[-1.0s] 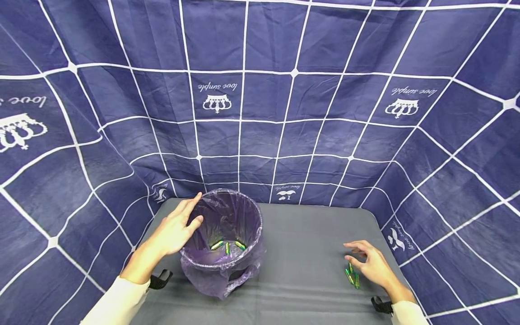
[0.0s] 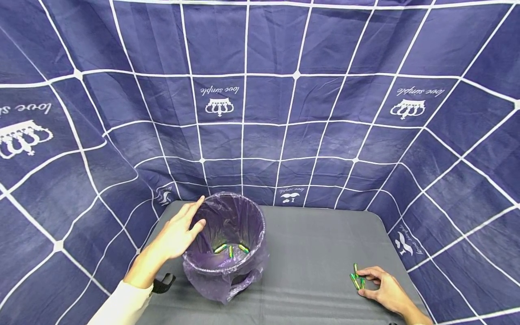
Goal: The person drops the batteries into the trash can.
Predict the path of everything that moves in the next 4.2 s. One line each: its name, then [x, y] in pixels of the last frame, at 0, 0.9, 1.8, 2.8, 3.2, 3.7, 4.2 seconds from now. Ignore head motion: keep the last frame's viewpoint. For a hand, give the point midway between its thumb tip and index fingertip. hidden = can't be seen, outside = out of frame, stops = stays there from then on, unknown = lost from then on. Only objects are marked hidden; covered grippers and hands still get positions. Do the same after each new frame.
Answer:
green and yellow battery: [362, 283] [363, 283] [351, 259] [314, 232] [296, 218] [277, 204] [248, 192]
right hand: [357, 289] [359, 290] [348, 264] [309, 237] [291, 223] [270, 208] [241, 195]

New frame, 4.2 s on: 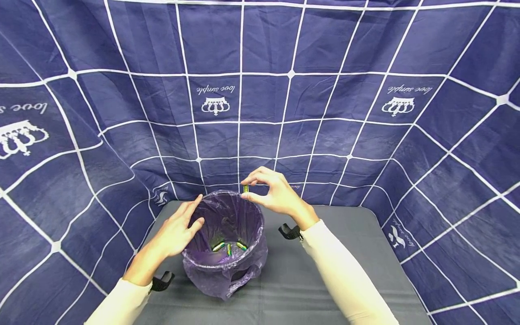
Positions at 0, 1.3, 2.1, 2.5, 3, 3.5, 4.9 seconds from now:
green and yellow battery: [245, 189] [229, 258] hidden hidden hidden hidden hidden
right hand: [238, 193] [214, 197] [232, 196] [255, 198] [287, 206] [317, 218] [347, 262]

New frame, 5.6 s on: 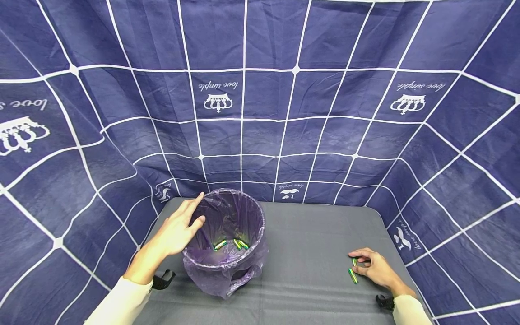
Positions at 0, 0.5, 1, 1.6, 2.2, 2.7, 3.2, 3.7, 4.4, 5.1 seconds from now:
green and yellow battery: [354, 263] [356, 264] [352, 260] [337, 241] [313, 226] [292, 215] [273, 204] [250, 195] [226, 187] [230, 245]
right hand: [350, 267] [352, 271] [349, 265] [334, 246] [309, 231] [286, 218] [265, 206] [242, 200] [216, 191] [218, 193]

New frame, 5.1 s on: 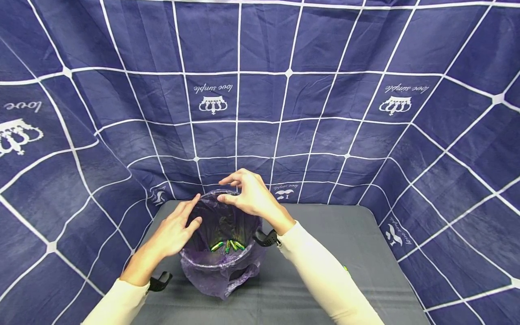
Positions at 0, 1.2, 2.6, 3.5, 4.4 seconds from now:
green and yellow battery: [346, 269] [346, 269] [346, 269] [344, 266] [334, 255]
right hand: [214, 193] [276, 204] [339, 268] [343, 274] [334, 260]

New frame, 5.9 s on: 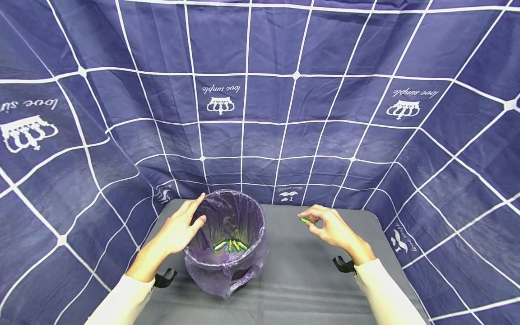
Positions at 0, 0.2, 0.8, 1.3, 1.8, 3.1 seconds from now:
green and yellow battery: [305, 220] [297, 214] [270, 201] [249, 195] [228, 193] [234, 256]
right hand: [302, 224] [295, 217] [266, 203] [244, 197] [223, 195] [219, 204]

